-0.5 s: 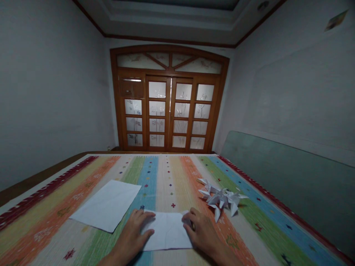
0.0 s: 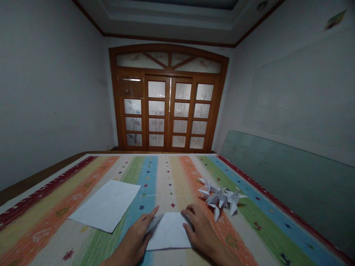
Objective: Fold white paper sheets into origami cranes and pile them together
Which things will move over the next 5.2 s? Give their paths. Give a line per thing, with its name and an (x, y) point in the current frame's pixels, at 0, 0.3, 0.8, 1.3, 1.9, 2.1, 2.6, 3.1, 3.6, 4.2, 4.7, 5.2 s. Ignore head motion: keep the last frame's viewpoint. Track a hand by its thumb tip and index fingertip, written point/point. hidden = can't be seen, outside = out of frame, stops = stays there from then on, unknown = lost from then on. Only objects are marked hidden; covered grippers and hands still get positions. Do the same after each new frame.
left hand: (147, 233)/(159, 210) (145, 241)/(165, 227) (154, 241)/(167, 229) (151, 231)/(161, 215) (144, 227)/(158, 229) (147, 236)/(161, 237) (156, 251)/(170, 234) (155, 250)/(169, 245) (157, 249)/(170, 237) (155, 246)/(168, 227) (158, 245)/(166, 219) (155, 238)/(161, 236)
right hand: (187, 225)/(180, 216) (186, 225)/(180, 215) (187, 225)/(184, 218) (183, 218)/(184, 218) (188, 237)/(178, 236) (185, 236)/(176, 235) (182, 233)/(176, 212) (181, 233)/(178, 228) (183, 232)/(178, 219) (182, 232)/(175, 223) (183, 234)/(175, 228) (176, 246)/(169, 245)

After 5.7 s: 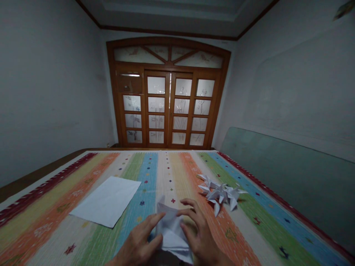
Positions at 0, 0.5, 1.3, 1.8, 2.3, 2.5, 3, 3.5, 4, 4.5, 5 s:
folded white origami paper: (172, 233) (173, 234) (166, 222) (165, 222) (166, 221) (165, 222) (161, 231) (164, 242) (165, 244) (165, 245) (168, 246)
left hand: (156, 237)/(160, 243) (154, 239)/(163, 241) (148, 225)/(146, 232) (156, 216)/(151, 207) (159, 220)/(153, 209) (160, 223)/(153, 207) (155, 217)/(155, 204) (154, 230)/(160, 219) (155, 230)/(161, 227) (153, 235)/(164, 236) (159, 242)/(170, 237)
right hand: (181, 224)/(176, 217) (180, 220)/(176, 221) (177, 228)/(177, 210) (179, 221)/(178, 212) (179, 219)/(178, 213) (177, 224)/(178, 208) (177, 229)/(176, 206) (179, 233)/(172, 225) (178, 233)/(170, 227) (179, 245)/(166, 246) (179, 240)/(171, 246)

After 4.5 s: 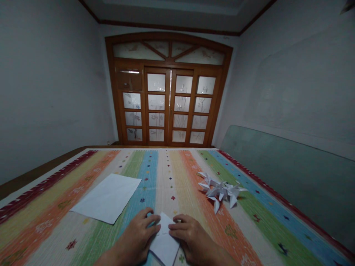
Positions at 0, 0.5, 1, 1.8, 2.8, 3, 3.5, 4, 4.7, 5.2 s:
left hand: (153, 231)/(164, 232) (159, 238)/(170, 233) (157, 233)/(169, 222) (160, 229)/(166, 232) (157, 242)/(167, 237) (155, 245)/(168, 239) (153, 248)/(166, 245) (157, 233)/(162, 237) (155, 231)/(159, 221) (153, 238)/(160, 221)
right hand: (179, 241)/(166, 241) (179, 236)/(171, 242) (180, 233)/(173, 233) (180, 236)/(173, 233) (185, 232)/(182, 236) (188, 230)/(181, 233) (177, 236)/(169, 233) (184, 232)/(189, 243) (179, 233)/(176, 226) (179, 236)/(172, 223)

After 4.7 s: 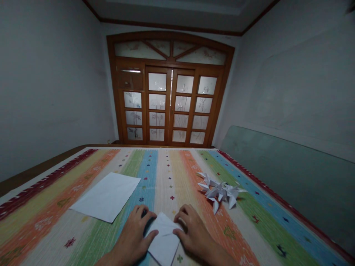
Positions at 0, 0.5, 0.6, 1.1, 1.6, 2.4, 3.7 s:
folded white origami paper: (164, 239) (163, 241) (163, 241) (167, 240) (165, 220) (165, 222) (165, 218)
left hand: (154, 231)/(157, 221) (151, 238)/(158, 221) (151, 239)/(159, 217) (154, 228)/(161, 228) (149, 228)/(159, 227) (156, 242)/(160, 241) (156, 233)/(165, 234)
right hand: (177, 233)/(175, 226) (178, 236)/(170, 223) (177, 237)/(170, 226) (181, 224)/(175, 227) (183, 223)/(176, 226) (176, 235)/(174, 236) (177, 230)/(172, 231)

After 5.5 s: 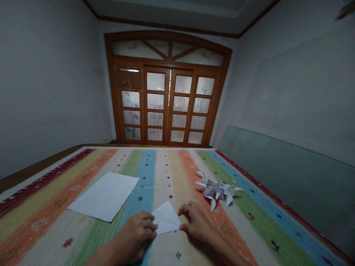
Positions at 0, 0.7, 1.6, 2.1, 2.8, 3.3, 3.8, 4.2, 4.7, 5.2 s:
left hand: (150, 236)/(159, 243) (155, 225)/(165, 209) (154, 229)/(165, 208) (155, 229)/(166, 215) (155, 229)/(164, 222) (155, 229)/(164, 222) (154, 230)/(168, 215) (156, 229)/(169, 218) (156, 228)/(171, 217) (153, 232)/(171, 219)
right hand: (182, 229)/(179, 215) (179, 226)/(172, 214) (181, 230)/(165, 218) (178, 229)/(165, 224) (178, 230)/(169, 232) (183, 228)/(176, 232) (175, 226)/(168, 222) (175, 227)/(170, 226) (176, 228)/(171, 228) (179, 233)/(175, 238)

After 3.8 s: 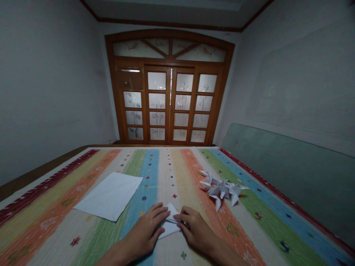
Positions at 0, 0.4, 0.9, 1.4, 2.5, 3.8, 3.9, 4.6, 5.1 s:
folded white origami paper: (170, 222) (171, 222) (171, 222) (172, 222) (171, 218) (166, 231) (166, 232) (167, 231) (168, 226)
left hand: (159, 229)/(172, 215) (160, 229)/(174, 217) (161, 228)/(175, 217) (158, 231)/(176, 219) (157, 232)/(171, 223) (159, 222)/(167, 223) (159, 223)/(166, 225) (160, 265)/(171, 229) (158, 241)/(169, 238)
right hand: (180, 225)/(172, 222) (179, 227)/(174, 225) (181, 228)/(176, 228) (184, 233)/(180, 238) (182, 230)/(175, 228) (180, 225)/(175, 222) (180, 226)/(175, 224) (180, 245)/(173, 238) (178, 243)/(173, 238)

